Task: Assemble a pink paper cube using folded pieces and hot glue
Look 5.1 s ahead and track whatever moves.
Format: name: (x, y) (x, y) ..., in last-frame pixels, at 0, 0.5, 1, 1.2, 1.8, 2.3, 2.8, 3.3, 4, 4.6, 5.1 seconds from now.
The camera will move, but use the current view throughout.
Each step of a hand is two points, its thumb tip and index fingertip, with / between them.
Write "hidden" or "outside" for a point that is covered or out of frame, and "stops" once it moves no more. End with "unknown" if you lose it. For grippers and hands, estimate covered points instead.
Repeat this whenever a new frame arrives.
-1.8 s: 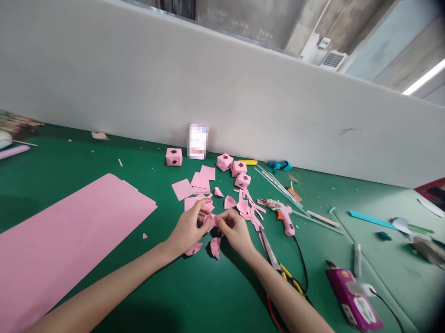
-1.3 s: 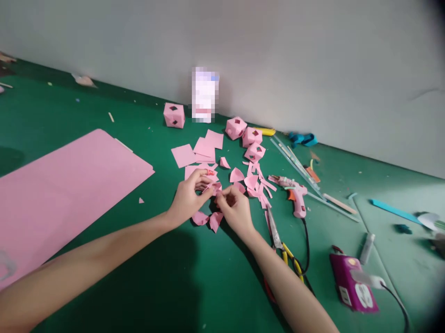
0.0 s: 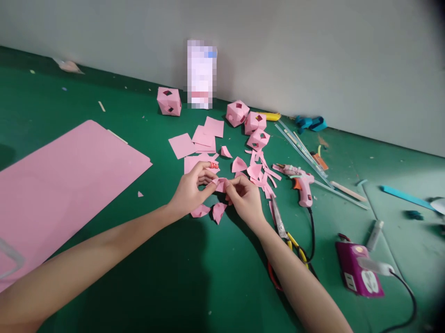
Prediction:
pink hot glue gun: (300, 179) (300, 179) (295, 180) (292, 180) (263, 183) stops
left hand: (218, 183)/(214, 170) (215, 187)/(217, 176) (216, 187)/(218, 179) (217, 189)/(220, 180) (218, 188)/(220, 179) (217, 189)/(219, 178) (217, 189)/(219, 172) (217, 189)/(220, 173) (216, 188)/(218, 175) stops
right hand: (222, 182)/(224, 188) (295, 183)/(314, 186) unknown

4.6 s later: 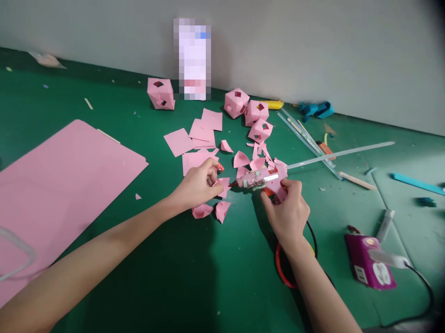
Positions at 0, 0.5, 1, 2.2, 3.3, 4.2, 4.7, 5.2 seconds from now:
pink hot glue gun: (268, 178) (269, 177) (268, 178) (267, 179) (338, 173) (332, 181) stops
right hand: (264, 189)/(279, 184) (264, 190)/(280, 183) (262, 191)/(278, 184) (262, 190)/(276, 184) (325, 180)/(340, 181) (229, 186)/(228, 187) (220, 190)/(223, 191) (221, 188)/(224, 195)

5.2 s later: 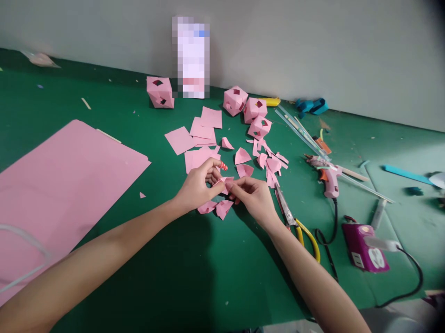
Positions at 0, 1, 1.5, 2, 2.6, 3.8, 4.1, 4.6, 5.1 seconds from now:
folded pink paper piece: (227, 184) (227, 183) (227, 185) (227, 183) (225, 186) (237, 176) (238, 176) (237, 176) (233, 176)
left hand: (225, 185)/(224, 171) (226, 184)/(224, 169) (227, 185)/(225, 170) (229, 184)/(225, 171) (232, 181)/(230, 171) (222, 156)/(231, 159) (230, 170)/(232, 159) (233, 180)/(228, 153) (232, 177)/(226, 158)
right hand: (225, 183)/(228, 190) (230, 182)/(232, 191) (228, 183)/(232, 193) (232, 179)/(231, 192) (234, 187)/(231, 184) (244, 181)/(242, 185) (248, 176)/(242, 181) (245, 183)/(243, 184) (244, 179)/(238, 180)

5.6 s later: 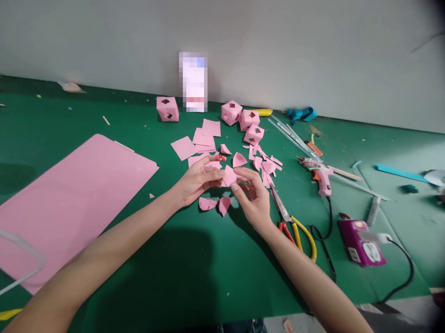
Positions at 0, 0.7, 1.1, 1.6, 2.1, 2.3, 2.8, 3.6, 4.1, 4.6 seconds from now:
folded pink paper piece: (228, 177) (235, 179) (238, 185) (236, 189) (236, 186) (236, 189) (233, 180) (229, 179) stops
left hand: (229, 172)/(223, 160) (232, 183)/(228, 163) (234, 189)/(237, 169) (233, 191)/(237, 172) (235, 187)/(228, 166) (236, 189)/(231, 166) (230, 196)/(232, 199) (232, 181)/(225, 168) (232, 180)/(221, 166) (231, 180)/(221, 166)
right hand: (232, 185)/(233, 173) (232, 184)/(240, 172) (236, 187)/(236, 186) (238, 189)/(238, 189) (241, 185)/(240, 188) (241, 187)/(242, 192) (245, 176)/(243, 187) (230, 181)/(231, 189) (230, 183)/(230, 187) (230, 187)/(229, 187)

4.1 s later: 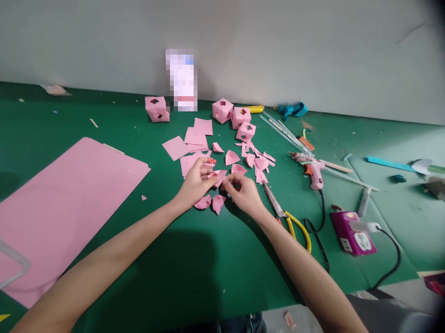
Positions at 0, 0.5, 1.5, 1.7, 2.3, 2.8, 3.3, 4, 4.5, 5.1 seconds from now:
pink hot glue gun: (313, 166) (313, 166) (313, 166) (313, 166) (316, 159) (319, 152) (261, 168) stops
left hand: (224, 178)/(214, 164) (223, 178)/(213, 164) (219, 178)/(215, 161) (220, 177)/(214, 163) (217, 176)/(210, 162) stops

